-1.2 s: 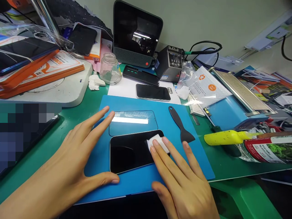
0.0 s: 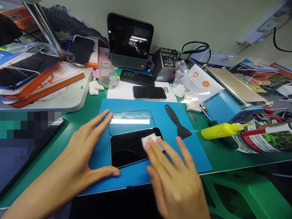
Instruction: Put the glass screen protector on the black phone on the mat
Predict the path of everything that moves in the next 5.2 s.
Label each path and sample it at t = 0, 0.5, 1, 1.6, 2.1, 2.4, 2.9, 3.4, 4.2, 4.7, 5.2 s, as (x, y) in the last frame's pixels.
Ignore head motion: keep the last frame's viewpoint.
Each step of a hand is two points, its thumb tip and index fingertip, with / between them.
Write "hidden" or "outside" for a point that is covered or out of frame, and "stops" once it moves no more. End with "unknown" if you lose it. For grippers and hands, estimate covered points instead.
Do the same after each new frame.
folded white cleaning wipe: (152, 143) (159, 138) (130, 137) (117, 141) (123, 149) (122, 141) (118, 146) (134, 146) (131, 142) (129, 140) (133, 143)
left hand: (120, 161)/(112, 114) (120, 162)/(111, 114) (120, 161)/(112, 112) (101, 158)/(95, 113) (75, 140)/(80, 145) (83, 136)/(89, 140) (87, 134)/(94, 138) (89, 134)/(97, 139) unknown
right hand: (148, 159)/(144, 140) (148, 158)/(145, 138) (129, 160)/(123, 140) (113, 168)/(109, 144) (120, 171)/(118, 148) (120, 168)/(117, 145) (118, 169)/(114, 147) (130, 163)/(124, 146) unknown

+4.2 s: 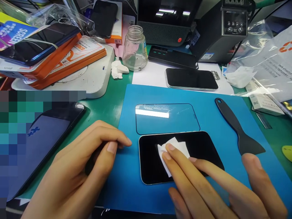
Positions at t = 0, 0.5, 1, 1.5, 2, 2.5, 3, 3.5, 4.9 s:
black-rimmed glass screen protector: (167, 118) (167, 118) (167, 118) (167, 118) (167, 118) (167, 118) (167, 118) (167, 118) (165, 111)
folded white cleaning wipe: (168, 151) (168, 149) (177, 152) (155, 152) (202, 143) (173, 157) (153, 156) (157, 142) (255, 141)

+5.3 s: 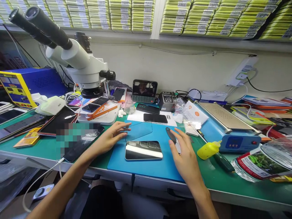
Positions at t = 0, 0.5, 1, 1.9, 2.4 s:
black-rimmed glass screen protector: (138, 131) (133, 130) (151, 161) (148, 162) (144, 157)
left hand: (127, 133)/(131, 123) (124, 124)/(128, 123) (132, 138)/(137, 137) (128, 151)/(141, 148) (123, 162)/(130, 136)
right hand: (171, 140)/(170, 130) (170, 142)/(169, 131) (180, 143)/(153, 168) (185, 164)/(156, 167) (158, 164)/(148, 140)

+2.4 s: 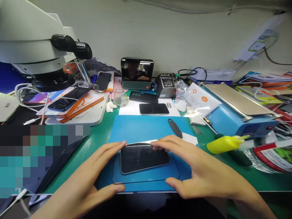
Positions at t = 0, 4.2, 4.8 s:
black-rimmed glass screen protector: (146, 164) (140, 154) (143, 151)
right hand: (167, 177)/(150, 145) (160, 163)/(147, 140) (161, 163)/(148, 140)

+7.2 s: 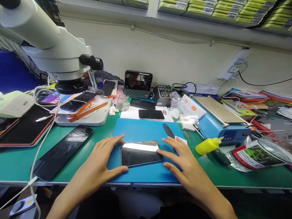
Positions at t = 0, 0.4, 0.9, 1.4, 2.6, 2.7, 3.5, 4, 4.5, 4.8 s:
black-rimmed glass screen protector: (141, 153) (141, 153) (141, 153) (141, 153) (141, 153) (141, 153) (141, 153) (148, 148) (146, 151) (144, 153)
black phone with silver edge: (141, 154) (141, 154) (141, 154) (141, 154) (141, 154) (141, 154) (141, 153) (147, 148) (145, 151) (143, 153)
left hand: (123, 162)/(123, 136) (123, 162)/(123, 136) (124, 162)/(124, 135) (124, 162)/(124, 136) (125, 162)/(124, 136) (125, 162)/(124, 136) (125, 163)/(127, 143) (137, 146)/(133, 135) (135, 148)/(126, 148) (134, 151)/(128, 147)
right hand: (163, 163)/(157, 151) (138, 172)/(137, 155) (151, 164)/(147, 152) (121, 174)/(123, 155) (158, 157)/(155, 150) (158, 157)/(155, 150) (160, 158)/(158, 145) (161, 149)/(157, 145) (163, 146)/(155, 141) (154, 148)/(154, 143)

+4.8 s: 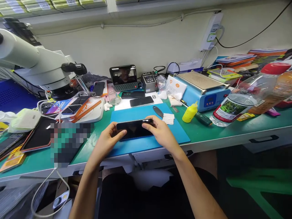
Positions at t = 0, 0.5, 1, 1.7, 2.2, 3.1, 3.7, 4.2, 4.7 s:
left hand: (127, 130)/(123, 129) (125, 127)/(124, 129) (129, 132)/(127, 120) (130, 130)/(125, 125) (124, 125)/(123, 127) (137, 142)/(130, 117) (130, 136)/(130, 124) (121, 140)/(129, 131) (119, 139)/(129, 130)
right hand: (142, 124)/(143, 121) (148, 117)/(141, 118) (145, 117)/(143, 118) (143, 120)/(143, 116) (143, 120)/(142, 115) (147, 118)/(143, 116) (145, 122)/(141, 120) stops

